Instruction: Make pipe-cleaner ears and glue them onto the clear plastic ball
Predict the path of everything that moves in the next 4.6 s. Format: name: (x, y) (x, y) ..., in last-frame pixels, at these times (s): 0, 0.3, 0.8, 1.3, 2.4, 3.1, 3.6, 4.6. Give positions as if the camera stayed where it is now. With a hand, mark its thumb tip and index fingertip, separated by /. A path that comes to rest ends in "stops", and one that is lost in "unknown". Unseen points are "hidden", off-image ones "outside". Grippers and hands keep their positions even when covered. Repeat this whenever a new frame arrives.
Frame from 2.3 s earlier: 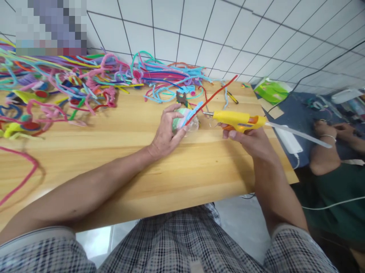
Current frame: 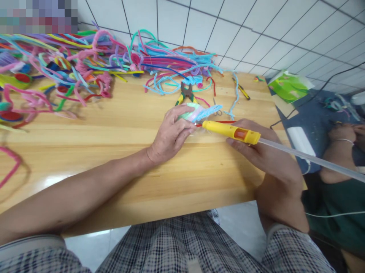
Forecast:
yellow hot glue gun: (233, 133) (231, 133) (231, 133) (234, 133) (234, 132) (232, 134) (232, 134) (319, 103)
right hand: (226, 140)/(226, 138) (226, 141)/(224, 139) (226, 140)/(228, 142) (226, 140)/(228, 140) (227, 139)/(228, 139) (228, 141)/(231, 142) (227, 140)/(229, 140) (297, 112)/(296, 114)

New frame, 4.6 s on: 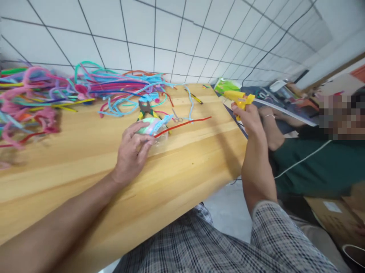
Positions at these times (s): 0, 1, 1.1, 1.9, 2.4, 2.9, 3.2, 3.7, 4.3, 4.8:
yellow hot glue gun: (240, 99) (226, 114) stops
clear plastic ball wrapped with pipe cleaners: (153, 131) (154, 130) (153, 129) (149, 132) (149, 133) (147, 133) (147, 133) (147, 135) (149, 133) (149, 132)
red pipe cleaner: (182, 124) (175, 124) (173, 124) (169, 128) (170, 128) (169, 126) (173, 114) (168, 121) (164, 119) (161, 119)
left hand: (152, 141)/(152, 140) (153, 141)/(155, 139) (152, 140)/(154, 137) (147, 138)/(151, 134) (150, 136)/(150, 134) (154, 137)/(150, 128) (152, 135)/(147, 126) (148, 133)/(147, 125) (150, 138)/(151, 122) (153, 143)/(154, 119)
right hand: (231, 107)/(232, 109) (164, 130)/(165, 128) (163, 128)/(166, 128) (160, 128)/(164, 131) (160, 129)/(164, 131) (157, 129)/(162, 130) (162, 136)/(159, 129) (156, 142)/(147, 134) (159, 137)/(153, 130) (160, 134)/(156, 126)

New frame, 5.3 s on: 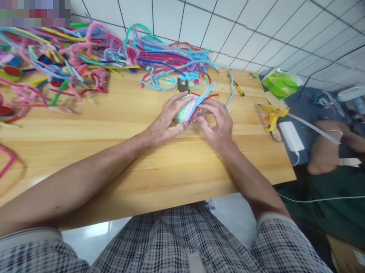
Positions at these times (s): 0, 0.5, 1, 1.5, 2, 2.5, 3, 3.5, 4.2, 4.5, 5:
red pipe cleaner: (202, 102) (204, 95) (203, 91) (196, 92) (194, 92) (195, 93) (195, 92) (194, 93) stops
left hand: (189, 128)/(195, 99) (190, 126)/(192, 106) (190, 124)/(195, 112) (188, 122)/(192, 105) (186, 120)/(191, 103) (188, 120)/(190, 103) (187, 118)/(191, 104) (190, 119)/(189, 104) (188, 116)/(190, 106) stops
right hand: (199, 118)/(196, 107) (197, 120)/(194, 109) (196, 119)/(192, 108) (188, 123)/(188, 102) (182, 125)/(187, 99) (181, 124)/(185, 101) (184, 124)/(187, 102) (184, 124)/(186, 102) (188, 121)/(189, 103) stops

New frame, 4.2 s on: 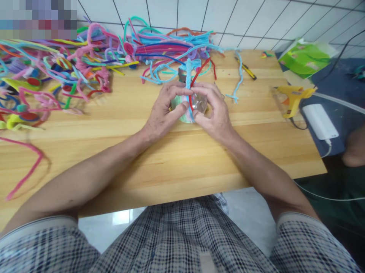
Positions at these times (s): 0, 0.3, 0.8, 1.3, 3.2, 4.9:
right hand: (190, 112)/(188, 93) (187, 114)/(187, 94) (187, 112)/(187, 95) (185, 113)/(187, 97) (186, 114)/(186, 92) (281, 98)/(288, 102)

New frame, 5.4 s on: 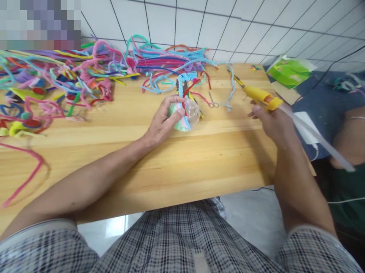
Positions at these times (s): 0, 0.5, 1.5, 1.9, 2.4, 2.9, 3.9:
yellow hot glue gun: (263, 98) (232, 121) (222, 122) (222, 122) (223, 122) (225, 120) (221, 122)
right hand: (252, 107)/(252, 101) (220, 131)/(217, 132) (212, 131)/(210, 131) (211, 132)/(212, 133) (212, 131)/(212, 130) (214, 129)/(212, 129) (210, 131)/(212, 130)

